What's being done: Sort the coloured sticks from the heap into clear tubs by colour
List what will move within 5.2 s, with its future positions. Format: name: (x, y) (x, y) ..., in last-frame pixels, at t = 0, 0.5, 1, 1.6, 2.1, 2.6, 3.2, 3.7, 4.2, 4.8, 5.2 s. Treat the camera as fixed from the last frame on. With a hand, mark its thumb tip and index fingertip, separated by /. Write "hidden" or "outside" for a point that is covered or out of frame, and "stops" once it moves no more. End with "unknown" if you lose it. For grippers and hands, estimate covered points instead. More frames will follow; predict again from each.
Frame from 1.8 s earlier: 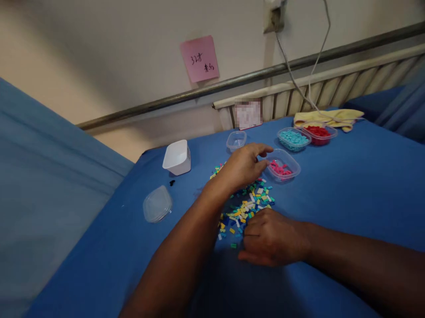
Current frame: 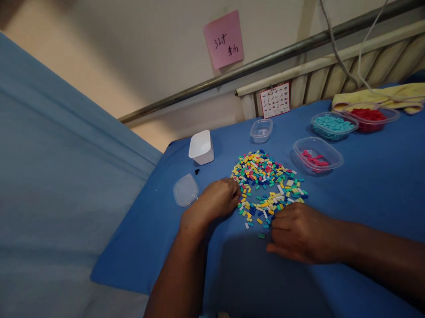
heap of mixed coloured sticks: (266, 186) (266, 186) (266, 186) (266, 186) (266, 186) (266, 186) (266, 186) (266, 186) (266, 186) (266, 186) (258, 172)
left hand: (235, 197)/(236, 200) (241, 196)/(242, 199) (237, 205)/(243, 208) (249, 192)/(252, 192) (280, 188)/(283, 195) (279, 201)/(279, 204) (308, 145)/(307, 145) (275, 163)/(280, 163) (283, 168)/(285, 170) (302, 138)/(305, 133) (303, 193)/(295, 173)
right hand: (270, 251)/(285, 247) (270, 250)/(285, 247) (270, 251)/(285, 247) (267, 249)/(282, 245) (272, 288)/(285, 278) (268, 293)/(277, 277) (265, 280)/(275, 265) stops

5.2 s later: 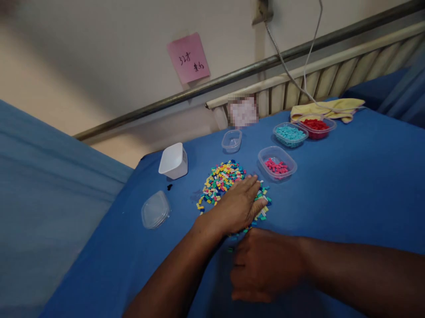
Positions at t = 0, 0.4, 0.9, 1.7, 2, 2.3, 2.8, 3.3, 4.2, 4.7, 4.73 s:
heap of mixed coloured sticks: (229, 187) (226, 197) (225, 202) (227, 202) (229, 201) (230, 201) (232, 199) (240, 201) stops
left hand: (267, 205)/(262, 185) (215, 196)/(225, 187) (200, 203)/(211, 198) (208, 211)/(217, 208) (209, 211)/(220, 209) (209, 213)/(219, 213) (219, 205)/(221, 207) (223, 206)/(223, 208) (232, 185)/(233, 188) (259, 156)/(262, 153) (254, 159)/(258, 157)
right hand: (232, 304)/(243, 285) (230, 242)/(236, 232) (239, 223)/(234, 201) (243, 229)/(235, 208) (245, 219)/(239, 200) (244, 220)/(237, 202) (231, 279)/(227, 259) outside/(246, 288) (226, 287)/(243, 270) (225, 284)/(241, 267) (225, 284)/(241, 267)

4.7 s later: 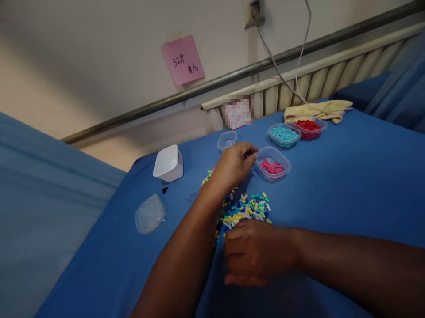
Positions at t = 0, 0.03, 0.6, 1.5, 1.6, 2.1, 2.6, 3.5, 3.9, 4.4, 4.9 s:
left hand: (255, 157)/(258, 154) (250, 159)/(253, 158) (233, 187)/(239, 183) (234, 184)/(236, 187) (237, 184)/(237, 185) (249, 165)/(251, 164) (230, 183)/(231, 184) (211, 201)/(218, 202) (213, 205)/(215, 211) (229, 186)/(231, 188) (243, 158)/(247, 155)

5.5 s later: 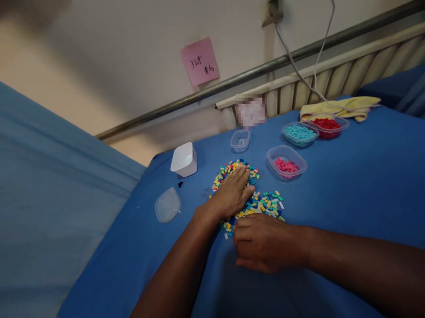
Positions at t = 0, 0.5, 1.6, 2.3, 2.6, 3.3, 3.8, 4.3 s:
left hand: (255, 188)/(250, 170) (274, 194)/(269, 175) (215, 201)/(217, 189) (219, 195)/(217, 195) (215, 199)/(217, 200) (219, 190)/(221, 189) (218, 196)/(224, 195) (220, 191)/(222, 192)
right hand: (237, 268)/(247, 257) (238, 267)/(247, 257) (246, 214)/(242, 196) (246, 236)/(247, 232) (248, 249)/(248, 244) (242, 272)/(255, 264) stops

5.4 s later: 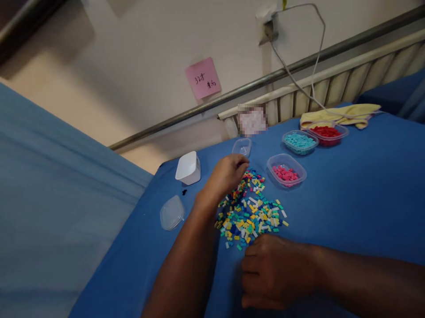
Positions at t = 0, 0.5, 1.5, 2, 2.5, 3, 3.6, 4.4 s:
left hand: (248, 166)/(251, 166) (231, 197)/(235, 198) (226, 199)/(232, 199) (228, 201)/(231, 204) (256, 182)/(256, 182) (237, 188)/(240, 190) (241, 193)/(246, 196) (239, 198)/(243, 202)
right hand: (242, 308)/(256, 289) (242, 295)/(256, 286) (242, 294)/(256, 286) (243, 293)/(256, 285) (239, 290)/(252, 278) (241, 288)/(250, 279) stops

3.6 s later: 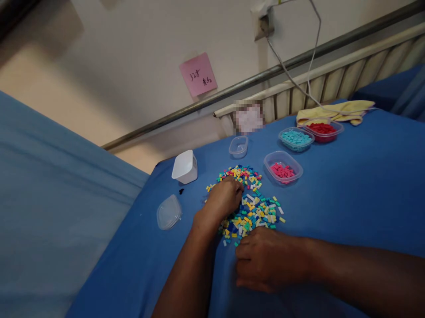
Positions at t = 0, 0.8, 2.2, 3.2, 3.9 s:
left hand: (237, 192)/(243, 194) (236, 197)/(240, 200) (265, 171)/(264, 172) (233, 190)/(242, 190) (241, 188)/(245, 189)

